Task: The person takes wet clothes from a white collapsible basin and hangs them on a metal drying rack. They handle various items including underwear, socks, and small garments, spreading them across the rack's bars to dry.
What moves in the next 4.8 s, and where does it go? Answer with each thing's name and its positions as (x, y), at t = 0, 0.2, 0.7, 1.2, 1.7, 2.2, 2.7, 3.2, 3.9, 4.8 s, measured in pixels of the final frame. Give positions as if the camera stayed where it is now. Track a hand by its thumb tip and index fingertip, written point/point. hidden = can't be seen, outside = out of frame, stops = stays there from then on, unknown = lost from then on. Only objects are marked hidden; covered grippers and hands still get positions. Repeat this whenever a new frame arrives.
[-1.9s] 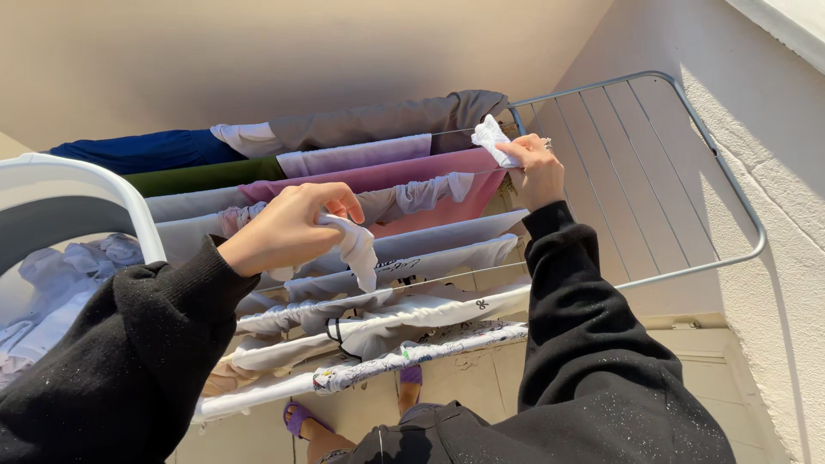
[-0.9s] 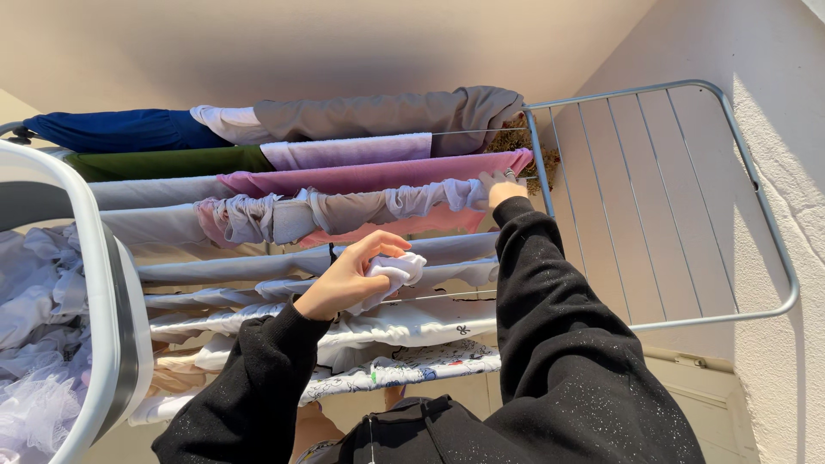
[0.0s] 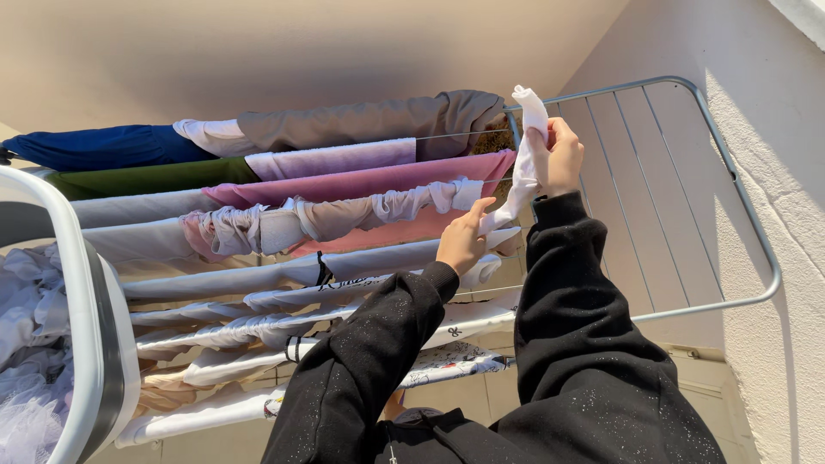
white ankle sock: (526, 161) (507, 177) (494, 161) (470, 217) hidden hidden hidden (269, 362) stops
white ribbed sock: hidden hidden hidden hidden hidden hidden outside outside (516, 200) (500, 167)
left hand: (484, 238)/(488, 200) (481, 249)/(475, 212) (456, 275)/(459, 254) (378, 379)/(382, 363) outside (17, 395)/(12, 354) outside outside (445, 208)/(453, 185) (498, 201)/(500, 174)
right hand: (531, 131)/(537, 133) (516, 141)/(526, 143) (483, 180)/(491, 168) (456, 177)/(474, 184) (238, 257)/(235, 246) outside outside outside (595, 179)/(570, 182) (491, 240)/(501, 247)

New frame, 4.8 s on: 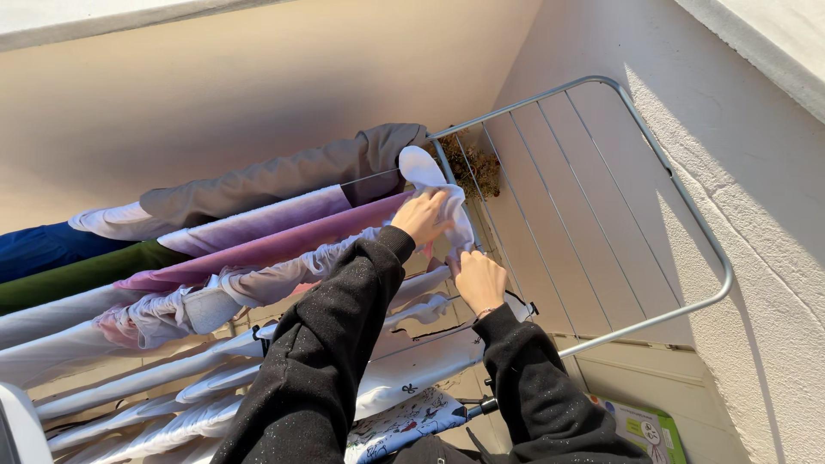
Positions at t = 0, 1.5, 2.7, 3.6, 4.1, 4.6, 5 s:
white ribbed sock: (438, 193) (452, 219) stops
white underwear: hidden outside outside outside outside (293, 316) (326, 407)
left hand: (449, 222)/(446, 194) outside outside outside outside (221, 370)/(222, 372) (245, 398)/(249, 395)
right hand: (451, 260)/(462, 264) outside outside outside (354, 393)/(344, 393) (415, 334)/(390, 322) (435, 358)/(426, 347)

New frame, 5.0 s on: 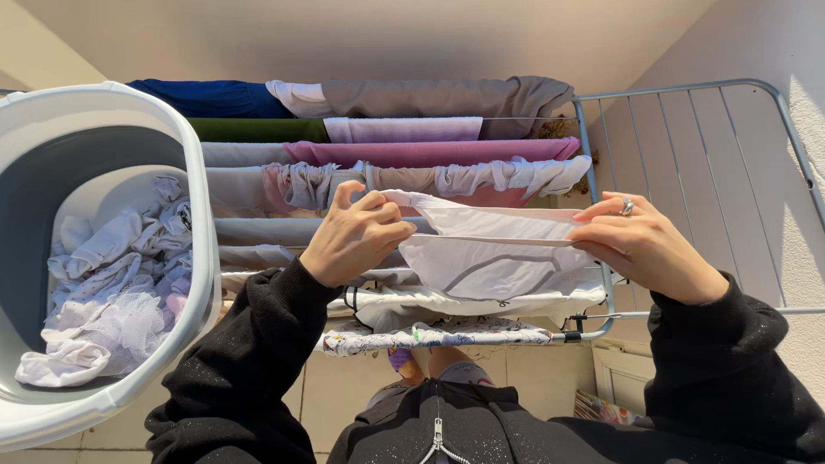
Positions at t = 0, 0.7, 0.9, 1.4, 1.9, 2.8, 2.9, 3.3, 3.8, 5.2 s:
white underwear: (487, 251) (454, 218) (430, 259) (436, 245) (430, 269) (379, 281) stops
long white sock: hidden hidden hidden hidden hidden (14, 282) (14, 282) hidden hidden (372, 208)
left hand: (404, 238)/(407, 237) (361, 191)/(358, 186) (359, 256)/(353, 257) (369, 254)/(359, 258) (406, 297)/(400, 296) (281, 360)/(274, 331) (154, 395)/(131, 365) (36, 343)/(29, 332) (76, 239)/(62, 237) (287, 191)/(288, 187)
right hand: (575, 251)/(570, 240) (545, 215)/(552, 191) (509, 266)/(499, 255) (510, 258)/(503, 248) (462, 300)/(458, 293) (386, 293)/(385, 272) (346, 297)/(341, 282) (88, 292)/(80, 289) (44, 232)/(9, 213) (482, 219)/(463, 206)

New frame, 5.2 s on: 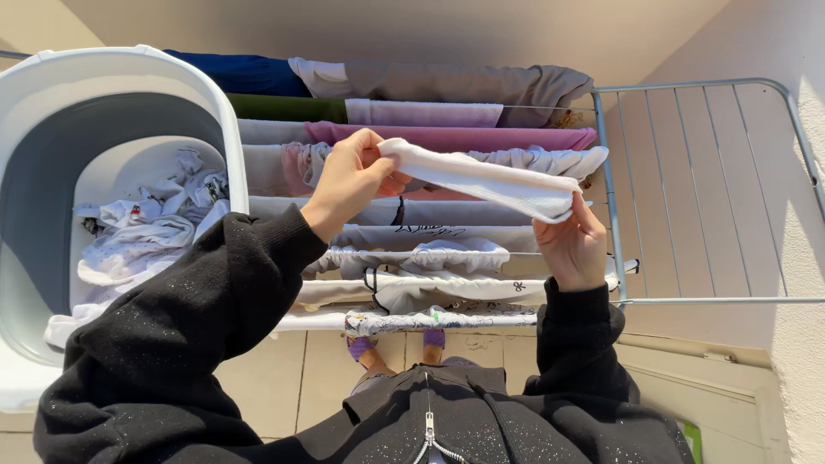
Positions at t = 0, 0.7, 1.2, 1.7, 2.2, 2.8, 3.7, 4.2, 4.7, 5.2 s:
long white sock: (480, 178) (533, 238) (514, 254) (512, 270) (485, 270) stops
white sock with red and black cartoon print: (119, 213) (119, 213) (119, 213) (119, 213) (119, 213) (119, 213) (110, 219) (439, 262) (580, 240) (547, 257)
short white sock: (71, 326) (71, 326) (71, 326) (71, 326) (71, 326) (128, 333) (43, 311) (348, 363) hidden hidden
left hand: (394, 158)/(392, 155) (500, 215)/(501, 204) (495, 259)/(494, 257) (493, 264)/(487, 267) (374, 358)/(378, 321) (120, 327)/(119, 314) (87, 287)/(53, 257) (376, 300)/(371, 286) (543, 210)/(554, 211) (544, 275)/(534, 259)
right hand: (582, 193)/(563, 181) (529, 287)/(521, 270) (507, 279)/(516, 277) (538, 266)/(538, 261) (426, 248)/(420, 233) (155, 254)/(142, 247) (83, 181)/(83, 190) (522, 186)/(511, 186) (604, 295)/(602, 284) (551, 276)/(552, 255)

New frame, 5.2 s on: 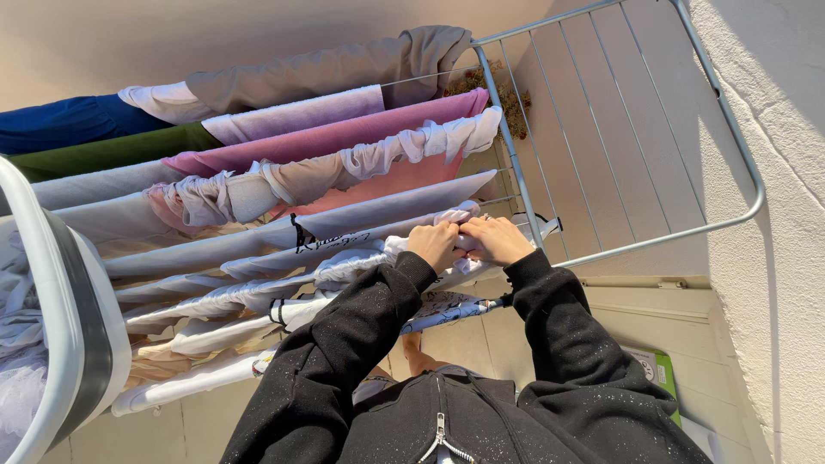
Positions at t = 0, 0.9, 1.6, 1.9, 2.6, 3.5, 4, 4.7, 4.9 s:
white sock with red and black cartoon print: (460, 232) (434, 258) stops
short white sock: hidden (491, 231) (496, 225) (466, 232) hidden hidden hidden (423, 266) (423, 266)
pale pink dotted sock: hidden hidden hidden hidden hidden outside outside outside (90, 419)
white dotted sock: hidden hidden hidden hidden hidden (116, 256) outside (135, 365) (218, 319)
left hand: (462, 251)/(449, 237) (465, 214)/(441, 210) (419, 218)/(419, 208) (378, 260)/(378, 250) outside outside outside outside (46, 374)/(53, 362)
right hand: (467, 251)/(463, 230) (511, 231)/(512, 227) (497, 242)/(499, 218) (485, 247)/(488, 229) (18, 361)/outside (70, 246)/(62, 249) outside (161, 347)/(152, 337) (272, 290)/(252, 295)

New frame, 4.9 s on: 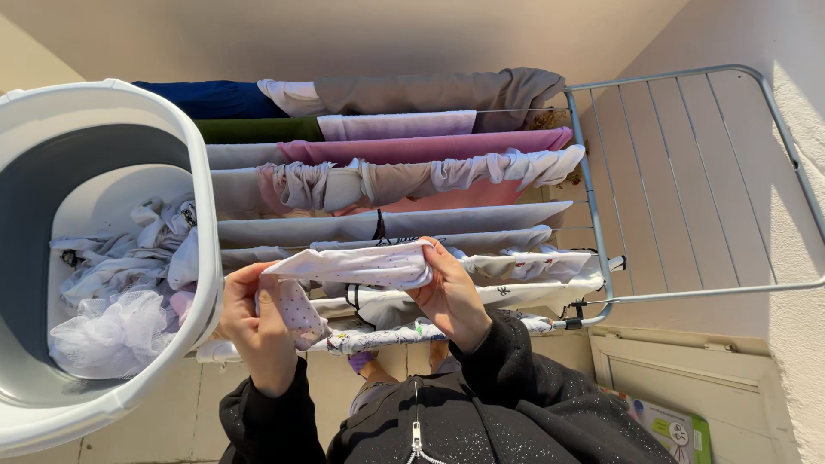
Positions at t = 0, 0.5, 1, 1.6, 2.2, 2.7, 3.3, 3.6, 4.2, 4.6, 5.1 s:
pale pink dotted sock: (297, 316) (418, 265) (435, 273) (454, 241) (505, 151) (511, 91) (497, 128) (495, 125) (486, 117) stops
white dotted sock: (361, 266) (583, 226) (496, 76) (474, 113) (483, 115) stops
bunch of white and black-patterned socks: (178, 217) (178, 217) (178, 217) (178, 217) (178, 217) (178, 217) (178, 217) (178, 217) (178, 217) (179, 225) (12, 155)
off-white sock: hidden hidden hidden hidden hidden hidden (85, 276) (85, 276) (74, 271) (67, 268) (56, 263)
left hand: (273, 270)/(276, 262) (403, 222)/(409, 226) (437, 247)/(428, 240) (448, 224)/(444, 210) (462, 164)/(438, 130) (420, 208)/(400, 183) (422, 249)/(416, 229) (331, 296)/(318, 272) (116, 244)/(112, 237) (143, 250)/(142, 245) (69, 202)/(62, 186)
right hand: (433, 243)/(416, 244) (611, 190)/(604, 193) (490, 108)/(493, 98) (473, 124)/(471, 101) (516, 133)/(510, 135) (515, 96)/(521, 83) (503, 124)/(496, 115) (451, 117)/(446, 99) (167, 233)/(120, 228) (194, 215)/(177, 205) (65, 147)/(63, 137)

